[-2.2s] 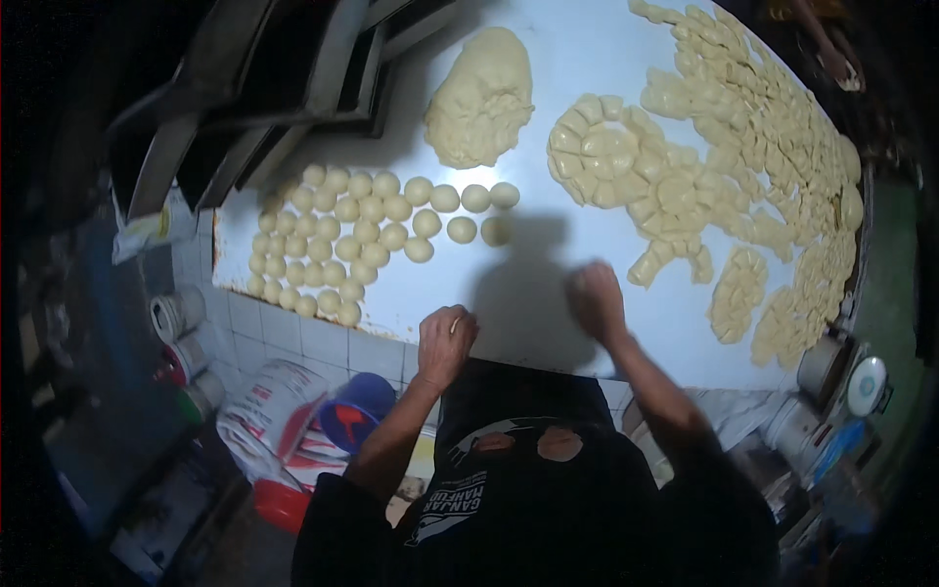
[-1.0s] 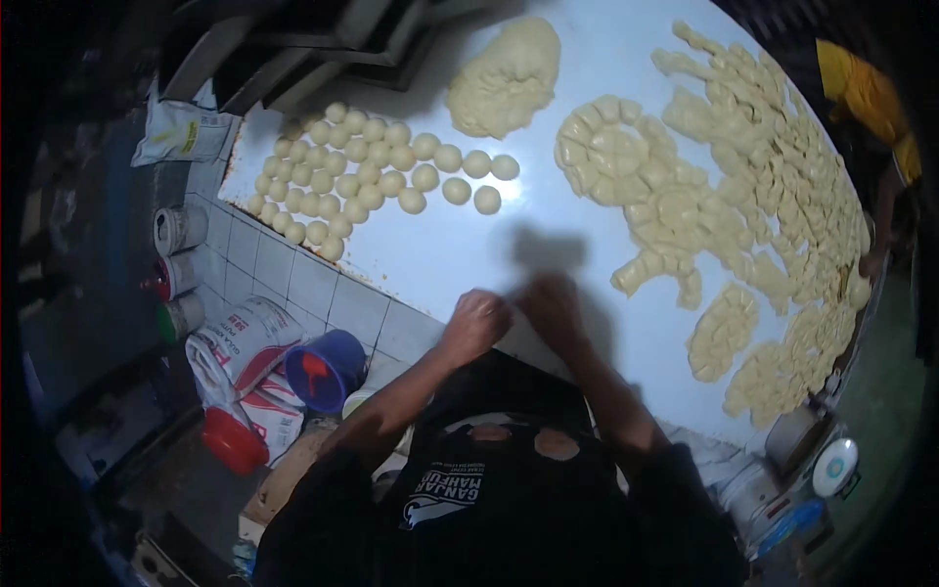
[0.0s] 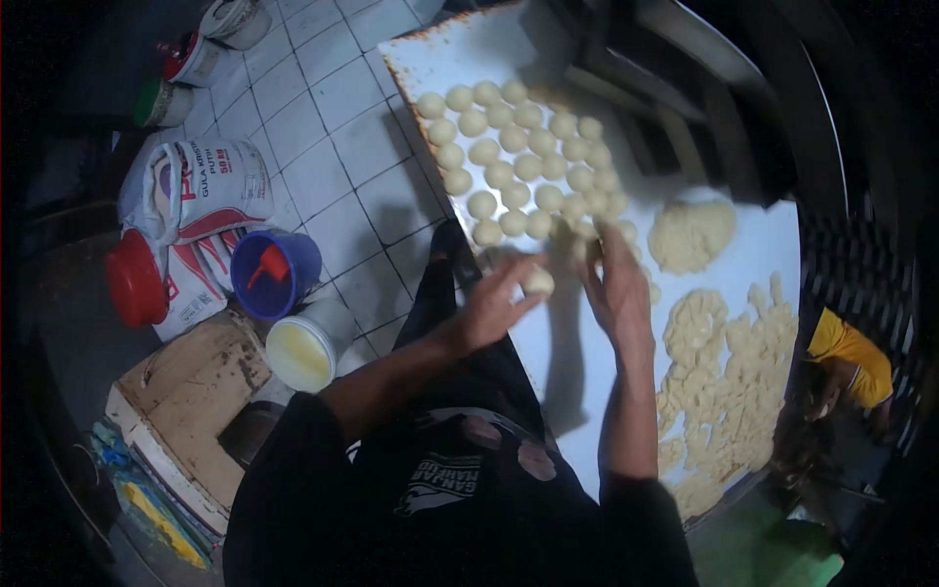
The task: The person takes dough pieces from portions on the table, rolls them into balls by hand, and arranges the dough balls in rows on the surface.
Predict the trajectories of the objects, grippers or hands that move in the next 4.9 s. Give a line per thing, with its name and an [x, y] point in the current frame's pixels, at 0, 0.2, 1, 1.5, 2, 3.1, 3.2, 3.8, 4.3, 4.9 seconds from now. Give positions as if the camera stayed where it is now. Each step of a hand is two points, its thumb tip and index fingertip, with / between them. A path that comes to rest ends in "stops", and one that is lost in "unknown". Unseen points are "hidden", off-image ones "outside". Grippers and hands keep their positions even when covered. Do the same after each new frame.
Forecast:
small dough ball: [538, 283] [448, 98] hidden hidden hidden hidden hidden hidden hidden hidden
small dough ball: [585, 247] [493, 69] hidden hidden hidden hidden hidden hidden hidden hidden
small dough ball: [645, 407] [645, 407] [645, 407] [615, 395] [549, 350] hidden hidden hidden hidden [544, 353]
small dough ball: hidden hidden hidden hidden [642, 388] hidden hidden [688, 312] hidden hidden
left hand: [538, 295]/[540, 261] [464, 118]/[450, 90] [570, 374]/[587, 357] [605, 394]/[604, 380] [530, 337]/[534, 330] [571, 344]/[578, 335] [552, 362]/[559, 356] [545, 338]/[555, 329] [706, 255]/[701, 248] [542, 349]/[551, 335]
right hand: [579, 266]/[599, 228] [505, 81]/[520, 65] [617, 418]/[617, 420] [604, 435]/[601, 436] [624, 380]/[630, 388] [586, 361]/[594, 363] [566, 367]/[576, 368] [678, 314]/[688, 306] [552, 393]/[562, 392] [561, 395]/[566, 398]

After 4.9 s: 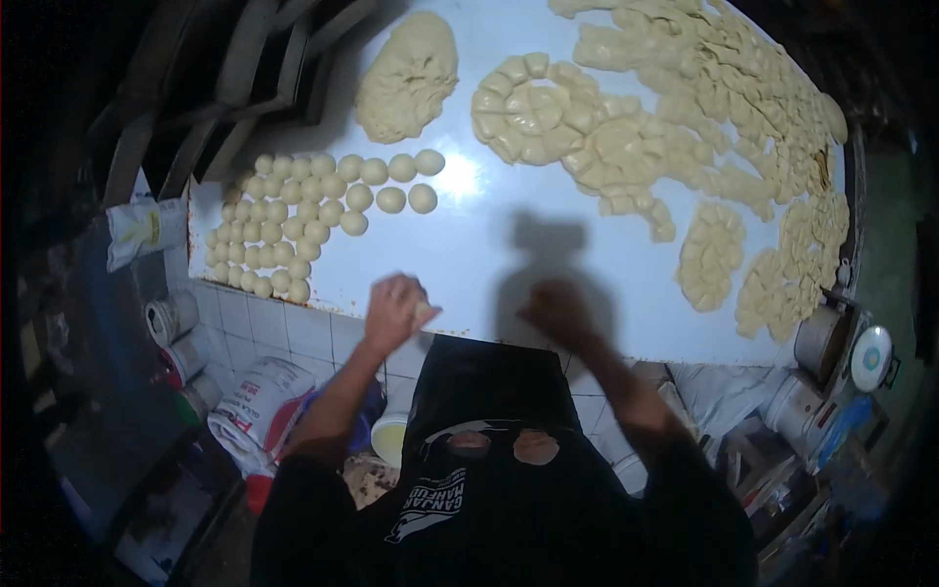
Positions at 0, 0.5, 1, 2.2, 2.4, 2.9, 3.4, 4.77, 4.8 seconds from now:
small dough ball: hidden hidden hidden hidden [649, 223] [578, 313] [434, 291] hidden hidden
small dough ball: hidden hidden hidden hidden hidden hidden [624, 278] [455, 69] [446, 61]
left hand: [440, 298]/[427, 285] [467, 269]/[459, 264] [445, 289]/[439, 279] [248, 240]/[238, 224] [445, 286]/[443, 266] [568, 309]/[569, 299] [452, 301]/[454, 290] [451, 288]/[448, 282] [448, 292]/[447, 285]
right hand: [513, 307]/[524, 302] [493, 265]/[508, 260] [525, 260]/[535, 257] [385, 318]/[389, 308] [555, 297]/[565, 295] [569, 320]/[583, 307] [573, 287]/[578, 283] [450, 73]/[457, 56] [447, 73]/[454, 57]

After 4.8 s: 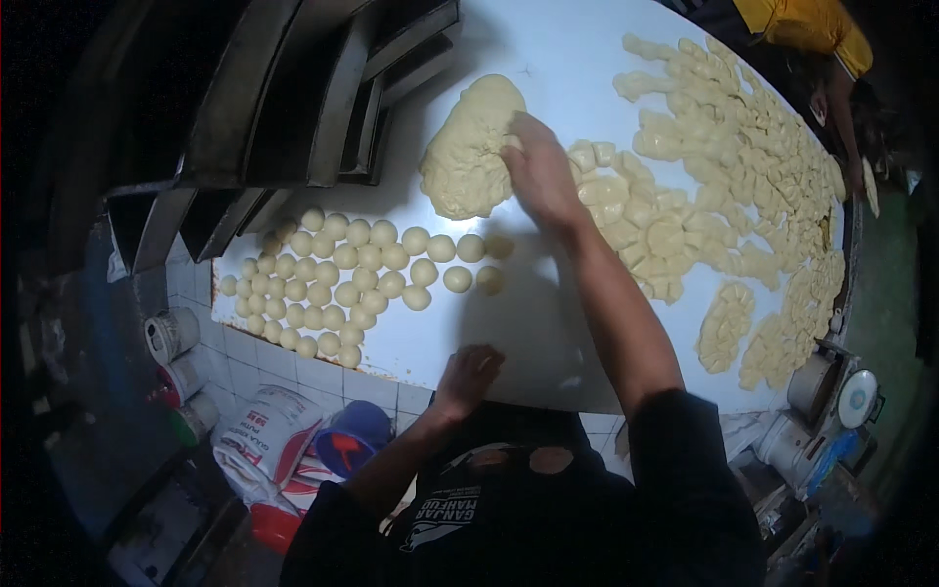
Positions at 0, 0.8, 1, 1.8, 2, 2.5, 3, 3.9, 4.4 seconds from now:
small dough ball: hidden hidden [489, 370] hidden hidden hidden hidden hidden [222, 334]
small dough ball: [512, 144] hidden hidden hidden hidden hidden hidden [395, 322] [216, 298]
left hand: [494, 362]/[493, 354] [535, 385]/[527, 379] [507, 361]/[497, 351] [520, 327]/[511, 323] [520, 361]/[513, 360] [459, 247]/[456, 236] [498, 358]/[486, 346] [513, 358]/[515, 343] [246, 324]/[224, 328]
right hand: [513, 158]/[518, 139] [561, 336]/[574, 335] [561, 362]/[571, 354] [565, 319]/[575, 316] [580, 332]/[587, 325] [550, 278]/[557, 274] [555, 352]/[561, 341] [421, 325]/[397, 296] [243, 306]/[226, 283]

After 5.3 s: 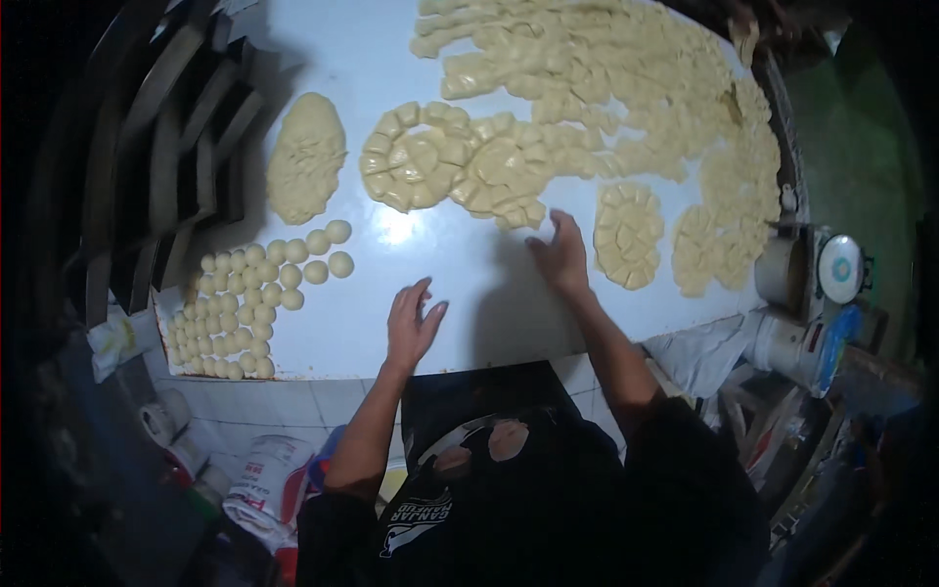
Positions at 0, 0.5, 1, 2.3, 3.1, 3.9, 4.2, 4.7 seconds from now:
small dough ball: [516, 219] [510, 332] hidden hidden hidden hidden hidden hidden
small dough ball: hidden hidden [490, 322] [349, 165] hidden hidden hidden [377, 286]
left hand: [441, 309]/[426, 281] [513, 356]/[515, 341] [381, 364]/[381, 340] [403, 343]/[393, 329] [444, 370]/[429, 368] [415, 334]/[411, 334] [423, 331]/[416, 331] [400, 338]/[393, 327]
right hand: [529, 241]/[549, 217] [521, 351]/[531, 336] [496, 312]/[498, 304] [350, 177]/[355, 165] [440, 309]/[448, 295] [458, 305]/[469, 293] [465, 302]/[473, 293] [378, 299]/[371, 272]

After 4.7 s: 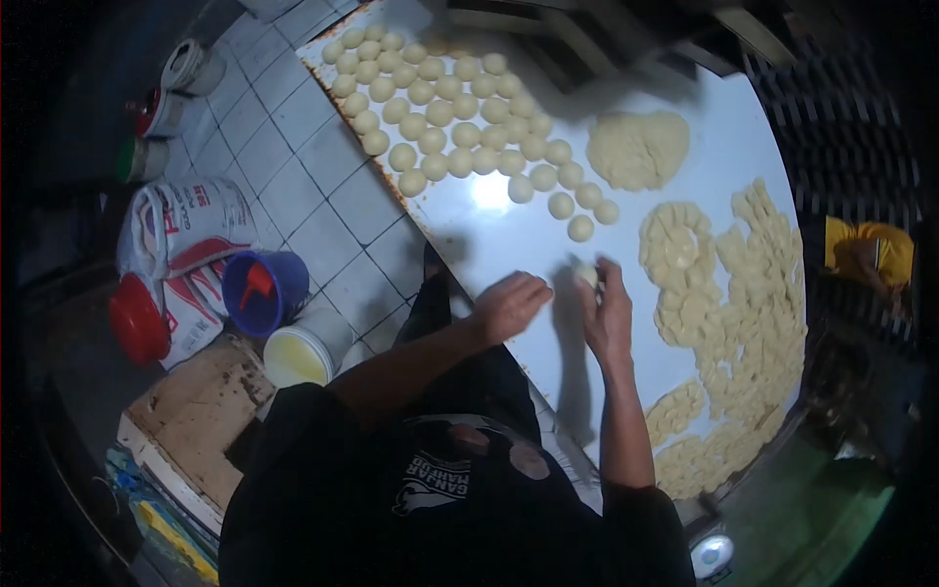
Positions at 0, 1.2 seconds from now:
left hand: [532, 311]/[541, 301] [412, 360]/[416, 347]
right hand: [577, 283]/[594, 263] [555, 280]/[567, 279]

